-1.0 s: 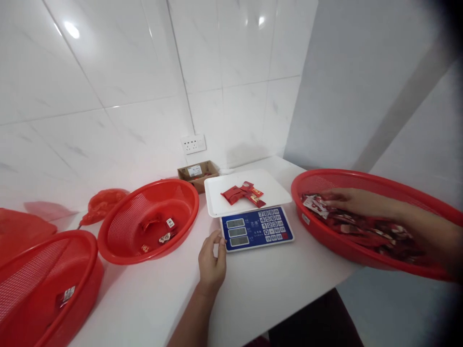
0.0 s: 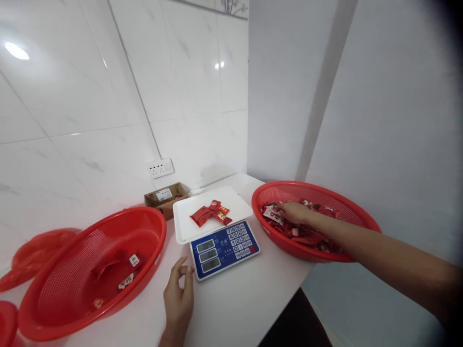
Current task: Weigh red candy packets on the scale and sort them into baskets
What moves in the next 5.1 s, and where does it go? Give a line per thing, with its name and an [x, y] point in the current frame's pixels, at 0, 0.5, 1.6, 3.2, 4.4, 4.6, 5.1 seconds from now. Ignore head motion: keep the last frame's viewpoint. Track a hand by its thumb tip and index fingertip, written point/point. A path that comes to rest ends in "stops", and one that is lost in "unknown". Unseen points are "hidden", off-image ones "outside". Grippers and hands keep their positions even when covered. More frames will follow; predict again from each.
red plastic basket: [95, 273] [95, 273] [95, 273] [95, 273] [95, 273] [95, 273] [118, 256]
left hand: [190, 268]/[184, 258] [191, 269]/[186, 259] [189, 268]/[188, 261] [194, 270]/[196, 263] [182, 267]/[182, 259] [178, 266]/[177, 258] [161, 259]/[158, 248]

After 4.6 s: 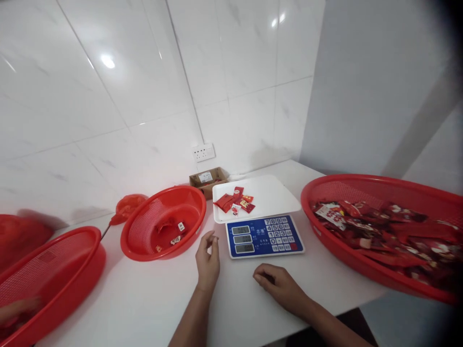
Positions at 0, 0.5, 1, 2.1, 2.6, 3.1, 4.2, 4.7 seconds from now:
red plastic basket: [164, 223] [167, 221] [170, 230] [132, 295] [99, 310] outside stops
red plastic basket: [47, 283] [47, 283] [47, 283] [47, 283] hidden hidden [129, 244] [125, 244]
left hand: [215, 239]/[214, 232] [201, 230]/[199, 221] [171, 253]/[170, 250] [81, 287]/[73, 270] unknown
right hand: [255, 274]/[257, 284] [255, 280]/[254, 286] [254, 280]/[253, 287] [254, 280]/[254, 287] [253, 279]/[254, 287] [252, 278]/[253, 286] [235, 215]/[234, 206] [228, 207]/[225, 198]

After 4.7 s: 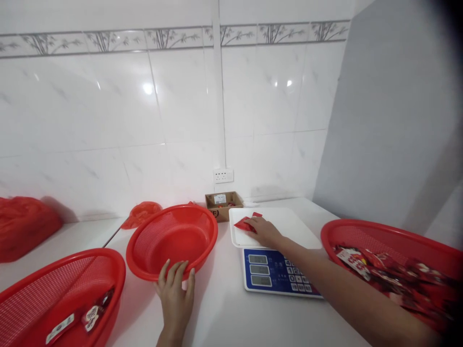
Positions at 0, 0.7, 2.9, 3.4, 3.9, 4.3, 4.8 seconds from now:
red plastic basket: [172, 241] [177, 245] [187, 240] stops
bunch of red candy packets: [247, 224] [214, 214] [183, 246] stops
bunch of red and white candy packets: hidden hidden hidden hidden [319, 206] [260, 225] [260, 225]
left hand: [191, 272]/[188, 264] [184, 272]/[184, 275] unknown
right hand: [247, 231]/[243, 221] [209, 204]/[209, 201] [378, 272]/[361, 249] unknown

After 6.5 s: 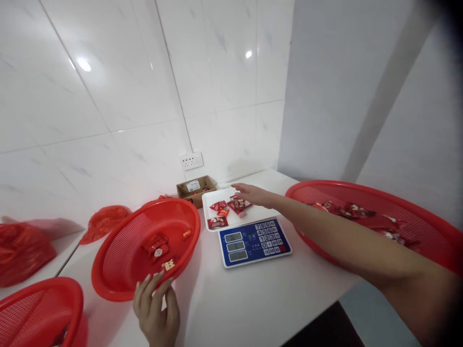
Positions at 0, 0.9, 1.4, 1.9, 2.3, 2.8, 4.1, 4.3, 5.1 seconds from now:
left hand: [166, 284]/[171, 280] [180, 279]/[183, 272] [178, 281]/[182, 274] [177, 281]/[181, 275] [177, 280]/[181, 274] [176, 281]/[180, 274] [212, 275]/[219, 265] [239, 251]/[237, 231] [219, 254]/[216, 234]
right hand: [236, 194]/[231, 186] [302, 239]/[291, 219] [236, 210]/[231, 202] [237, 205]/[230, 199] [232, 209]/[233, 205] [215, 217]/[214, 206] [267, 287]/[263, 288] stops

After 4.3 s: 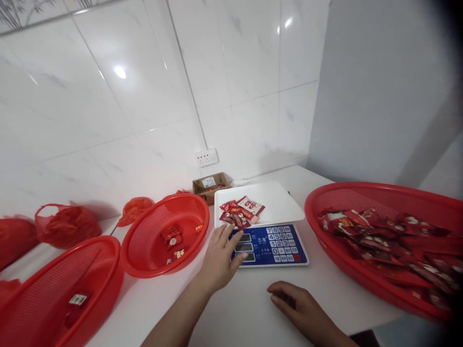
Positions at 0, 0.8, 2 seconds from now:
left hand: [243, 254]/[242, 233] [223, 253]/[221, 233] [245, 247]/[239, 225]

